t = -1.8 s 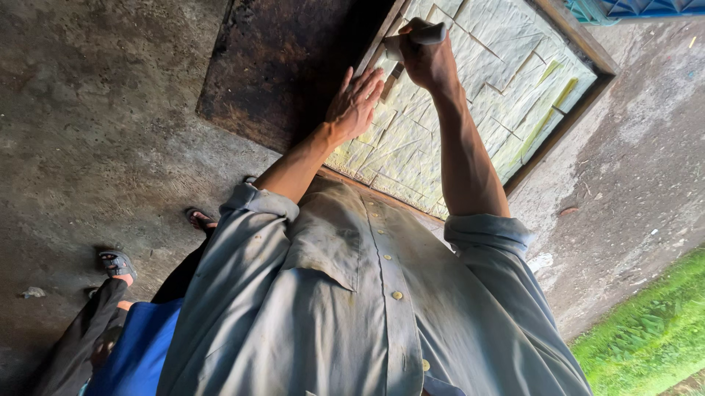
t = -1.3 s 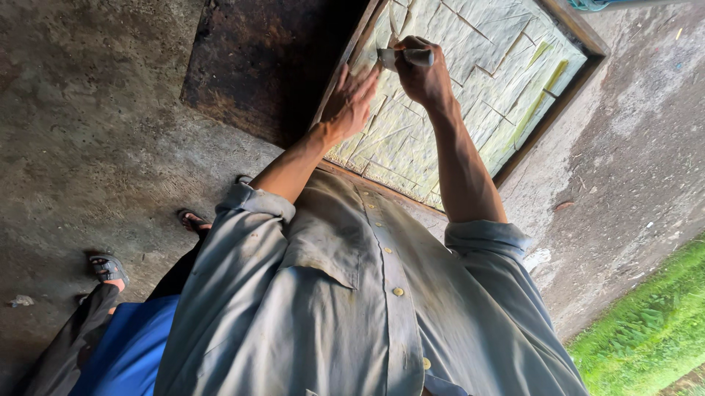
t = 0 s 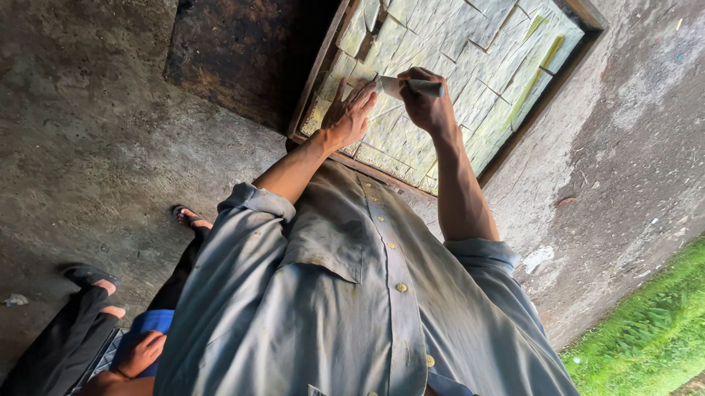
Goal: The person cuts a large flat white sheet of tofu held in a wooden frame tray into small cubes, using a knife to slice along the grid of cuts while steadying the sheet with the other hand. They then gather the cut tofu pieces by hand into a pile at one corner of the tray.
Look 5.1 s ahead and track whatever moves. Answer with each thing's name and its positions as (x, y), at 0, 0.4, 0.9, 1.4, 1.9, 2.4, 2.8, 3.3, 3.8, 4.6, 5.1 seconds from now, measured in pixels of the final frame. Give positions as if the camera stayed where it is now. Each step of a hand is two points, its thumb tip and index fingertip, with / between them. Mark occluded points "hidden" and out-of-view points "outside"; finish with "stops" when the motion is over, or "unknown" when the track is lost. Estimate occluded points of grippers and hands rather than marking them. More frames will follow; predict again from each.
kitchen knife with grey handle: (405, 87) (394, 77) (401, 108) (403, 133) (401, 156) (407, 181) (423, 151) (374, 14) (366, 23) (380, 89) (384, 116)
left hand: (368, 118)/(378, 89) (367, 118)/(377, 88) (366, 122)/(374, 96) (368, 148)/(376, 135) (371, 163)/(379, 155) (380, 186)/(386, 175) (375, 148)/(376, 145) (347, 83)/(352, 50) (345, 84)/(350, 52) (354, 112)/(358, 89) (358, 138)/(363, 125)
right hand: (400, 84)/(398, 79) (389, 74)/(389, 75) (400, 108)/(398, 103) (400, 133)/(399, 128) (403, 155)/(399, 152) (406, 178)/(405, 180) (413, 150)/(413, 150) (366, 9)/(367, 1) (361, 22)/(361, 20) (377, 88)/(374, 86) (383, 115)/(381, 112)

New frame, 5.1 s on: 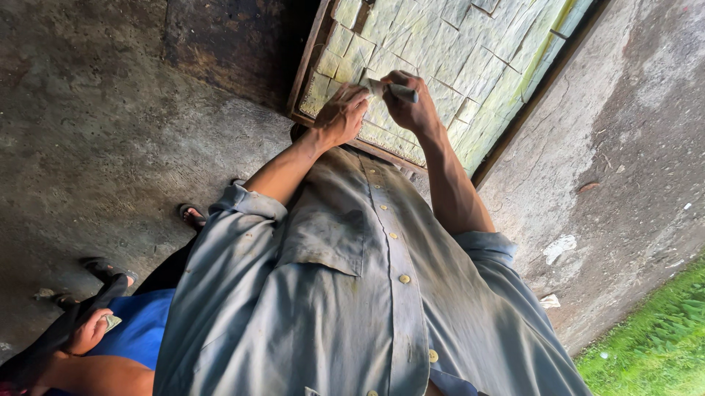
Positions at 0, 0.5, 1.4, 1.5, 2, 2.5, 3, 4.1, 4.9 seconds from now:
kitchen knife with grey handle: (387, 88) (396, 110) (403, 152) (405, 143) (379, 30) (365, 24) (363, 60) (380, 123) (396, 97)
left hand: (362, 116)/(366, 103) (369, 141)/(373, 131) (373, 159)/(378, 146) (370, 156)/(376, 145) (339, 91)/(343, 62) (337, 92)/(344, 63) (346, 105)/(352, 86) (356, 140)/(355, 141) (347, 119)/(354, 108)
right hand: (385, 88)/(383, 84) (391, 112)/(390, 106) (399, 150)/(400, 153) (402, 143)/(400, 144) (370, 21)/(368, 19) (359, 22)/(358, 20) (362, 58)/(360, 56) (377, 123)/(376, 124) (388, 94)/(384, 92)

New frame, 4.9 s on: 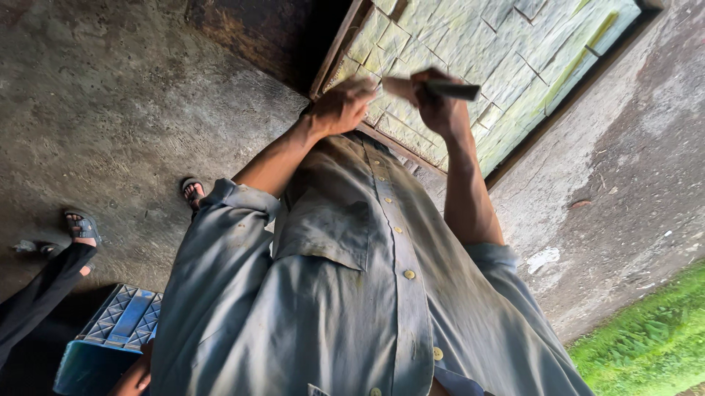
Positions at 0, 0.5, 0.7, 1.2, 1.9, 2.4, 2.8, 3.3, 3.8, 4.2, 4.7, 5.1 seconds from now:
kitchen knife with grey handle: (424, 89) (389, 27) (390, 25) (383, 18) (380, 71) (381, 100) (390, 130) (370, 60) (361, 80) (370, 113) (355, 80) (350, 79)
left hand: (368, 106)/(376, 95) (351, 92)/(356, 75) (352, 92)/(358, 73) (354, 87)/(363, 61) (355, 110)/(363, 96) (366, 132)/(370, 123) (363, 133)/(369, 123) (345, 111)/(346, 91) (345, 115)/(348, 99) (348, 115)/(347, 96) (339, 116)/(336, 89) (339, 114)/(336, 89)
right hand: (417, 85)/(413, 82) (382, 24)/(383, 18) (382, 21)/(384, 16) (374, 14)/(374, 12) (375, 71)/(374, 70) (380, 101)/(377, 101) (385, 129)/(383, 129) (364, 54)/(364, 51) (359, 75)/(359, 76) (370, 115)/(366, 114) (351, 73)/(351, 72) (347, 74)/(348, 75)

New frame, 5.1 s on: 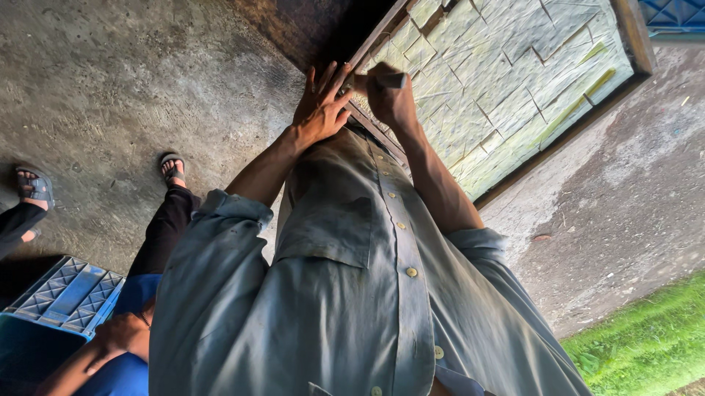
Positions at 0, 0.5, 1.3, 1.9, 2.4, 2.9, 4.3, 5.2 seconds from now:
kitchen knife with grey handle: (374, 82) (425, 107) outside outside stops
cut tofu piece: hidden hidden (461, 189) (455, 182) (451, 177) (458, 174) (453, 192) (453, 183)
left hand: (349, 114)/(351, 90) (357, 105)/(361, 92) outside (332, 74)/(334, 46) (321, 65)/(310, 32) (324, 69)/(314, 35) (325, 72)/(319, 38) (324, 74)/(319, 42)
right hand: (369, 76)/(370, 78) (418, 110)/(406, 103) (464, 188)/(477, 197) (463, 177)/(476, 185) (454, 175)/(455, 176) (446, 173)/(456, 168) (422, 181)/(435, 181) (443, 178)/(456, 184)

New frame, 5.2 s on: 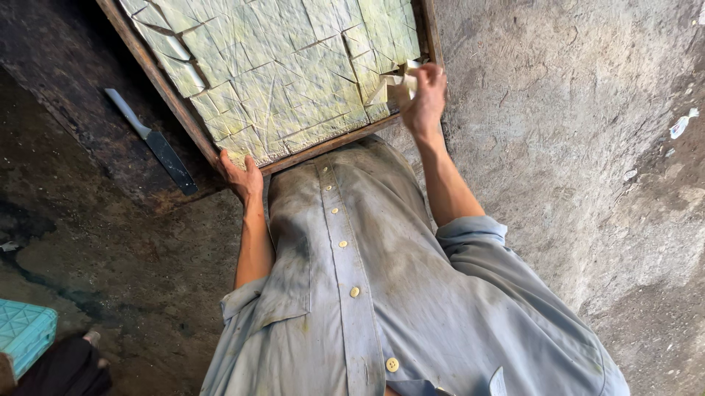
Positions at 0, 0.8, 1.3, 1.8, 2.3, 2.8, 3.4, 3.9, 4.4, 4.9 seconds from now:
cut tofu piece: (405, 42) (402, 26) (400, 15) (394, 27) (417, 26) (402, 26) (402, 26) (402, 26) hidden hidden
left hand: (247, 155)/(222, 147) (253, 159)/(229, 149) (251, 156)/(228, 147) (252, 156)/(229, 147) (254, 157)/(232, 147) (254, 155)/(233, 145) (257, 156)/(235, 146) (255, 158)/(234, 149) stops
right hand: (395, 89)/(409, 77) (391, 11)/(413, 3) (399, 13)/(408, 0) (388, 33)/(399, 19) (419, 35)/(426, 24) (366, 34)/(373, 19) (388, 61)/(382, 45) (401, 52)/(405, 44) outside outside

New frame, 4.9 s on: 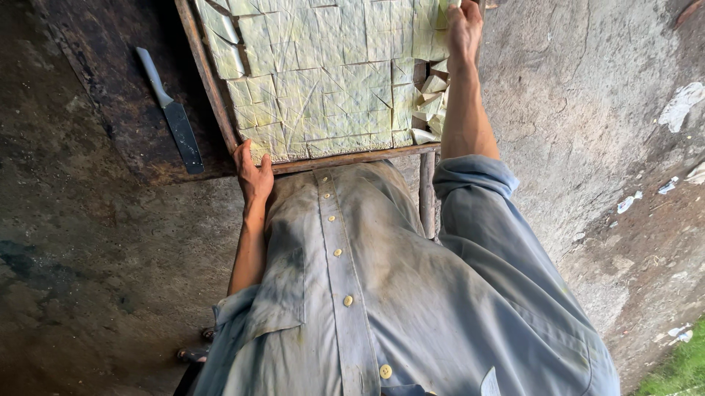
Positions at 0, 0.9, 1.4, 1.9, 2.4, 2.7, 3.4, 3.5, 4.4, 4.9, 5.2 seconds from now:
cut tofu piece: (443, 17) (458, 39) (458, 57) hidden hidden hidden hidden hidden hidden hidden hidden
cut tofu piece: hidden hidden hidden hidden outside (442, 41) hidden hidden hidden hidden hidden
left hand: (267, 156)/(249, 140) (265, 153)/(247, 139) (265, 153)/(247, 139) (267, 156)/(249, 140) (268, 158)/(251, 140) (260, 150)/(247, 132) (238, 126)/(231, 116) (238, 128)/(230, 119) (240, 139)/(231, 130) (243, 158)/(233, 150) (239, 156)/(227, 148)
right hand: outside (450, 36)/(456, 36) (444, 68)/(437, 53) (427, 86)/(425, 70) outside (432, 27)/(450, 4) outside outside outside outside outside

